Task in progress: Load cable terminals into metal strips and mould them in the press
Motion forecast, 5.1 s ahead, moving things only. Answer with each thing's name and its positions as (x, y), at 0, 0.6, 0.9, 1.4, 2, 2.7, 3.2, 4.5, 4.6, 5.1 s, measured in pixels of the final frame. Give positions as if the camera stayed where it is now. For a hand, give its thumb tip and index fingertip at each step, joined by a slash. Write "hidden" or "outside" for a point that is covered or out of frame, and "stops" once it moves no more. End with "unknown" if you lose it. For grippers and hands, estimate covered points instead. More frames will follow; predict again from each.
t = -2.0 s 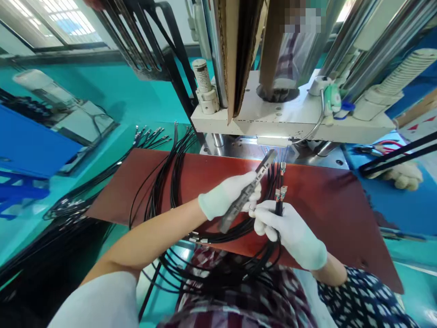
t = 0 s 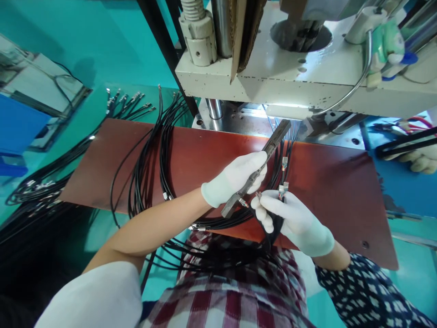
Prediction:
slotted metal strip: (257, 169) (256, 168) (254, 168) (254, 170) (258, 172) (255, 171) (254, 170) (257, 174) (256, 177) (251, 190)
bunch of black cables with terminals: (249, 256) (248, 251) (247, 254) (249, 253) (246, 251) (251, 253) (251, 255) (250, 262) (248, 269) (257, 286)
left hand: (270, 151)/(259, 178) (268, 151)/(259, 178) (267, 149)/(258, 176) (268, 149)/(259, 178) (272, 159)/(261, 177) (270, 156)/(260, 179) (270, 154)/(259, 179) (274, 161)/(259, 181) (274, 157)/(257, 180) (279, 168)/(252, 196)
right hand: (256, 196)/(254, 210) (258, 204)/(256, 201) (265, 205)/(274, 209) (259, 201)/(259, 211) (249, 198)/(257, 208) (278, 207)/(278, 203) (293, 171)/(278, 185) (289, 231)/(286, 219) (295, 219)/(287, 225) (328, 207)/(318, 202)

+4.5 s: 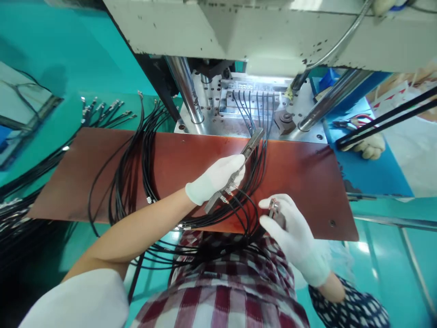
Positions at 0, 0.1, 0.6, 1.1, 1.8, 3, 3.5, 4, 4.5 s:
slotted metal strip: (235, 170) (234, 173) (225, 181) (237, 172) (233, 172) (237, 166) (234, 172) stops
bunch of black cables with terminals: (232, 249) (230, 255) (235, 264) (235, 250) (232, 244) (228, 240) stops
left hand: (248, 157)/(238, 176) (247, 154)/(235, 175) (246, 160)/(227, 187) (250, 157)/(241, 181) (244, 157)/(237, 181) (246, 163)/(233, 175) (245, 160)/(237, 181) stops
right hand: (265, 218)/(264, 209) (269, 206)/(264, 213) (292, 191)/(286, 189) (257, 178)/(255, 181) (243, 186)/(245, 179) (237, 182)/(242, 189) (249, 189)/(250, 186) (252, 197)/(254, 189) (257, 196)/(253, 196)

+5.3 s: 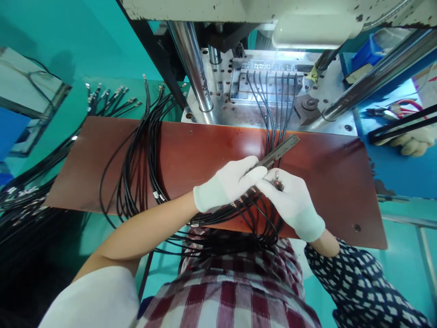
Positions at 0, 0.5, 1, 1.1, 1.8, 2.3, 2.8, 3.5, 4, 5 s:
slotted metal strip: (254, 169) (251, 174) (259, 175) (260, 175) (253, 181) (249, 187) (249, 184) (253, 190) (250, 188) (246, 192)
bunch of black cables with terminals: (242, 243) (241, 244) (243, 244) (243, 244) (246, 257) (246, 270) (247, 254) (249, 258) (247, 255) (234, 255)
left hand: (270, 168)/(250, 179) (267, 162)/(255, 184) (270, 175)/(259, 186) (270, 177)/(256, 184) (272, 173)/(260, 190) (269, 178)/(255, 194) (268, 179)/(254, 191) (268, 184)/(266, 197) (264, 181)/(261, 196) (266, 181)/(257, 190)
right hand: (259, 180)/(264, 187) (275, 182)/(275, 183) (269, 177)/(276, 199) (269, 177)/(277, 200) (294, 227)/(288, 218) (322, 185)/(304, 193) (273, 177)/(284, 203) (278, 181)/(286, 208) (274, 179)/(283, 206) (288, 226)/(281, 231)

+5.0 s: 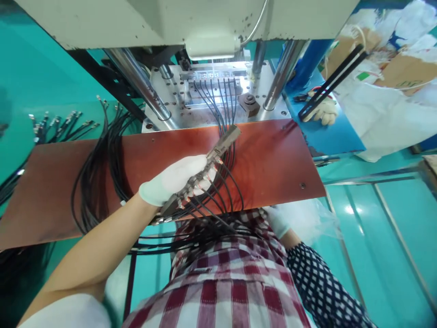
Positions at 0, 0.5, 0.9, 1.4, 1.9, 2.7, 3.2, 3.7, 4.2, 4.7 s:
slotted metal strip: (200, 172) (198, 166) (196, 161) (195, 161) (198, 161) (197, 166) (197, 169) stops
bunch of black cables with terminals: (208, 235) (205, 246) (207, 224) (203, 216) (202, 216) (203, 218) (199, 220) (196, 221) (194, 222) (191, 225)
right hand: (257, 202)/(256, 211) (269, 168)/(265, 158) (233, 151)/(224, 151) (221, 147)/(221, 160) (220, 148)/(227, 163) (226, 153)/(227, 156) (219, 160)/(222, 167) (212, 167)/(215, 168) (213, 167)/(217, 172) (207, 176)/(210, 174)

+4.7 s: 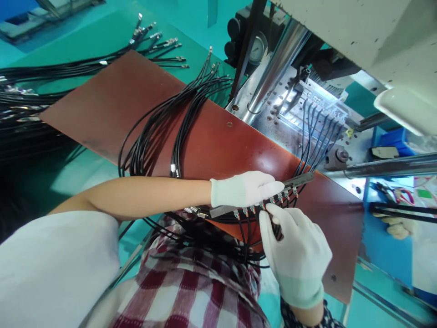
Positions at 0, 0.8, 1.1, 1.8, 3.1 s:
bunch of black cables with terminals: (227, 250) (216, 250) (215, 250) (234, 251) (237, 249)
right hand: (268, 211)/(269, 209) (250, 219)/(253, 218) (242, 219)/(244, 218) (287, 207)/(288, 206) (295, 199)/(290, 206)

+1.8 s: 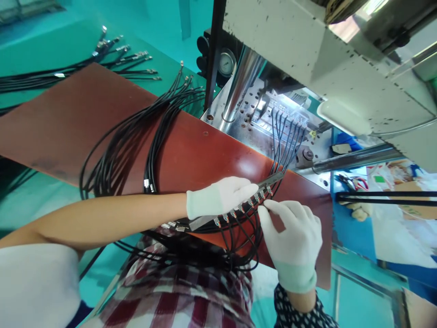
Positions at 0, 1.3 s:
right hand: (264, 206)/(265, 205) (271, 198)/(267, 205)

